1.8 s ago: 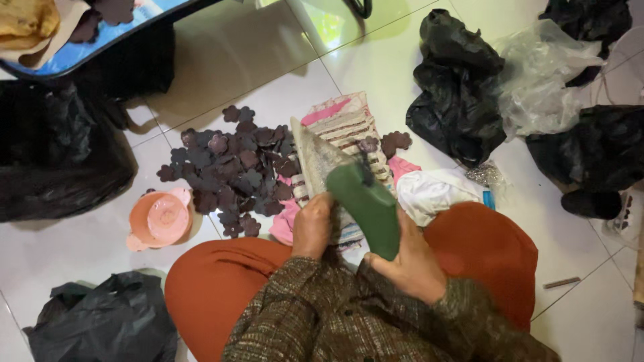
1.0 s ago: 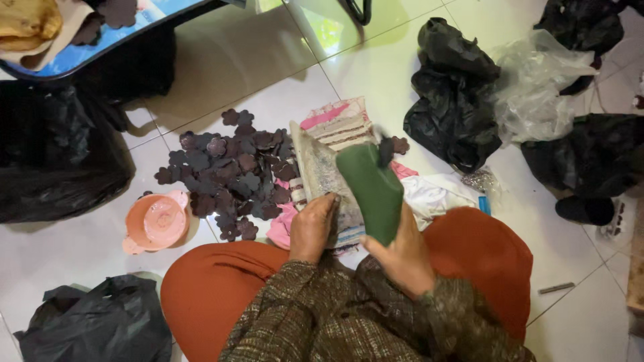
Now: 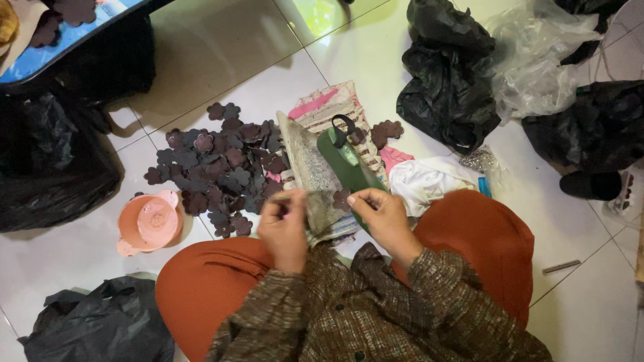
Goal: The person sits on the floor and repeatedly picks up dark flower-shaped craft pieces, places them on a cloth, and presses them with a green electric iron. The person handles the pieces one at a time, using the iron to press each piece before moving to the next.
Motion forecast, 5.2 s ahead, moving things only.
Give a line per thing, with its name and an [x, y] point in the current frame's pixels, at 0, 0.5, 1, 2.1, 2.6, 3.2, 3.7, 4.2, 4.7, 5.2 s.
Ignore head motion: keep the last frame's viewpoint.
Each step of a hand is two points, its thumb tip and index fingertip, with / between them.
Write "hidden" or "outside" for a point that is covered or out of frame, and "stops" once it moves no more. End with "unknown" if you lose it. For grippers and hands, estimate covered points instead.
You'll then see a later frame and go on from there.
green shoe-last-shaped iron: [350, 169] [350, 169] [350, 169] [350, 169] [350, 180] [350, 179] [350, 181] [350, 168] [528, 190] [344, 211]
thin metal punch rod: [305, 193] [199, 198] [216, 190] [296, 189] [300, 185] [298, 186] [321, 193] hidden hidden hidden
dark flower-shaped piece: [342, 199] [392, 130] stops
dark flower-shaped piece: hidden [306, 214] hidden [322, 199] [321, 200] [321, 200] [321, 200] hidden hidden hidden
left hand: [300, 194]/[299, 194] [200, 195]/[197, 185] [216, 186]/[218, 178] [300, 186]/[302, 181] [309, 187]/[312, 183] [306, 190]/[309, 185] [322, 199]/[325, 192] [326, 201]/[326, 193] [325, 203]/[330, 189] [324, 202]/[326, 196]
right hand: [352, 200]/[350, 201] [397, 144]/[400, 135] [311, 222]/[311, 217] [329, 197]/[321, 185] [365, 174]/[380, 148] [361, 174]/[366, 158] [360, 177]/[368, 160] [356, 216]/[381, 162] [413, 292]/[431, 218] [360, 256]/[382, 194]

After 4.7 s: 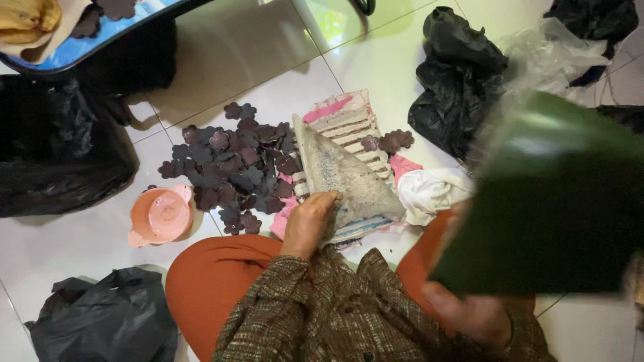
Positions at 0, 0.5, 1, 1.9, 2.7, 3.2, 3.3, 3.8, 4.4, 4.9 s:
green shoe-last-shaped iron: [543, 201] [357, 213] [380, 210] [495, 257] [358, 186] stops
thin metal punch rod: hidden hidden hidden hidden [321, 204] [303, 203] [274, 198] [127, 222] [170, 221] [169, 224]
dark flower-shaped piece: hidden hidden hidden hidden [341, 204] [343, 212] [346, 211] [360, 168] [380, 105] [380, 105]
left hand: [330, 207]/[336, 194] [329, 207]/[330, 201] [333, 201]/[336, 196] [337, 202]/[339, 193] [331, 205]/[330, 194] [306, 201]/[304, 200] [279, 193]/[278, 190] [123, 217]/[118, 212] [175, 216]/[173, 212] [176, 221]/[171, 217]
right hand: [417, 299]/[437, 227] [363, 261]/[388, 202] [381, 274]/[415, 216] [399, 281]/[415, 252] [362, 209]/[369, 190] [351, 213]/[350, 214] [353, 213]/[351, 214] [424, 141]/[439, 119] [402, 167]/[420, 137] [375, 176]/[381, 151]

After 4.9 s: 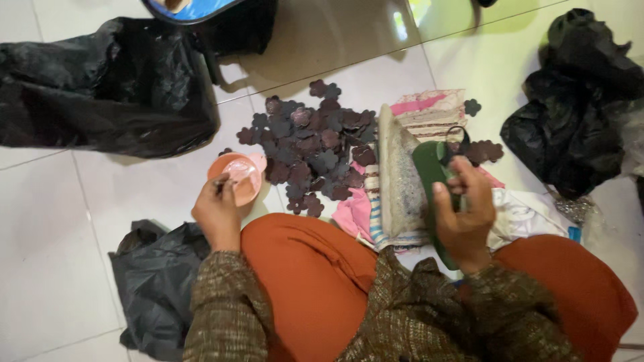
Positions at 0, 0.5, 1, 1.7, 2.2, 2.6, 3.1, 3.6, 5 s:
thin metal punch rod: [223, 184] [196, 192] [200, 193] [314, 165] [306, 161] [310, 161] [306, 160] [343, 167] [355, 182]
dark flower-shaped piece: hidden hidden hidden hidden hidden hidden [345, 171] [385, 203] [374, 200]
left hand: [230, 182]/[227, 178] [191, 189]/[190, 188] [194, 191]/[192, 187] [314, 162]/[314, 156] [304, 156]/[304, 151] [309, 158]/[310, 153] [304, 158]/[305, 154] [344, 169]/[347, 163] [361, 189]/[363, 179]
right hand: [440, 181]/[455, 157] [360, 163]/[363, 159] [363, 162]/[360, 148] [369, 187]/[370, 180] [353, 187]/[359, 185] [361, 183]/[362, 180] [350, 189]/[343, 182] [392, 201]/[391, 193] [393, 222]/[438, 177]

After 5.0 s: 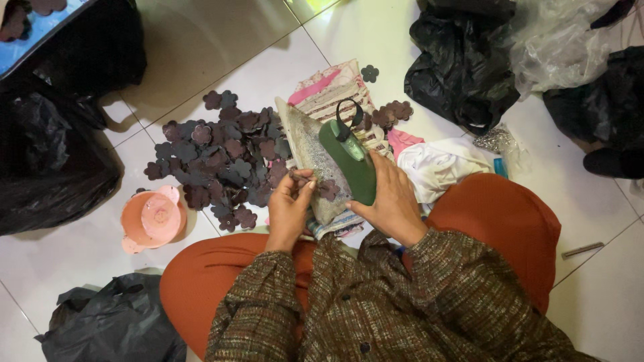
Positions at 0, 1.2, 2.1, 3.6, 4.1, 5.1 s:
green shoe-last-shaped iron: [349, 163] [459, 186] [362, 207] [344, 165] [338, 178] [338, 178]
thin metal punch rod: [304, 178] hidden hidden [331, 177] [331, 192] [211, 181]
dark flower-shaped piece: [328, 189] hidden hidden [343, 181] [342, 183] hidden
left hand: [312, 183]/[311, 172] [331, 191]/[334, 182] [336, 187]/[337, 182] [332, 184]/[331, 175] [334, 196]/[331, 185] [211, 178]/[210, 171]
right hand: [349, 206]/[376, 149] [405, 250]/[420, 211] [379, 242]/[404, 185] [355, 190]/[380, 148] [350, 194]/[353, 187] [368, 148]/[368, 133]

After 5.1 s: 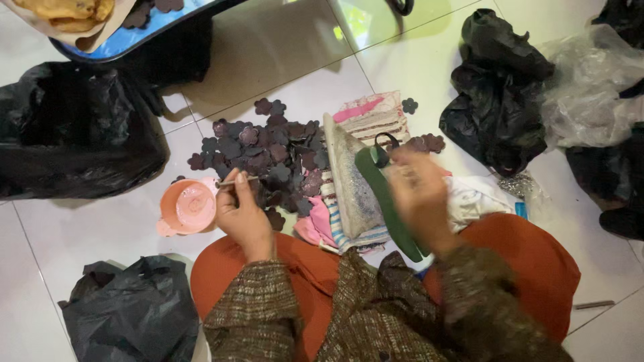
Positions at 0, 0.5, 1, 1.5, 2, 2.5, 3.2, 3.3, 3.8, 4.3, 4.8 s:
green shoe-last-shaped iron: [385, 199] [385, 199] [385, 199] [385, 199] [391, 190] [389, 189] [397, 194] [421, 204] [391, 229] [404, 233] [470, 245]
thin metal punch rod: [238, 181] [244, 183] [276, 181] [330, 192] [321, 191] [325, 193] hidden hidden hidden hidden hidden
dark flower-shaped piece: hidden [293, 206] [319, 208] [352, 210] [352, 210] [352, 210] hidden hidden hidden hidden hidden
left hand: [238, 177]/[238, 171] [243, 179]/[243, 174] [277, 178]/[278, 169] [340, 198]/[340, 193] [332, 199]/[333, 191] [333, 201]/[334, 193] [345, 216]/[350, 204] [347, 216]/[352, 205] [344, 217]/[349, 212] [353, 215]/[355, 206] [354, 216]/[356, 208]
right hand: [394, 173]/[396, 158] [306, 221]/[309, 215] [354, 208]/[355, 210] [393, 213]/[414, 176] [368, 231]/[394, 175] [367, 232]/[393, 176] [382, 248]/[412, 191] [397, 265]/[432, 212] [381, 270]/[410, 216] [386, 276]/[413, 212] [407, 285]/[419, 251]

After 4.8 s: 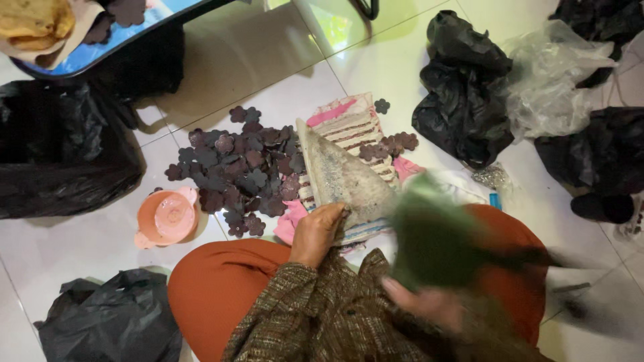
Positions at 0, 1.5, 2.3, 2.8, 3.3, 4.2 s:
green shoe-last-shaped iron: [438, 236] [364, 183] [364, 183] [364, 183] [364, 183] [363, 189]
thin metal punch rod: hidden [229, 198] [219, 197] [225, 193] [300, 202] [307, 198]
dark flower-shaped piece: hidden hidden hidden [321, 193] [332, 210] [327, 209]
left hand: [340, 218]/[342, 211] [239, 194]/[237, 185] [208, 197]/[215, 187] [225, 189]/[222, 180] [298, 200]/[300, 194] [313, 201]/[315, 199]
right hand: [393, 283]/[403, 248] [370, 208]/[367, 196] [292, 216]/[288, 197] [325, 197]/[322, 192] [342, 200]/[335, 194] [363, 220]/[377, 178]

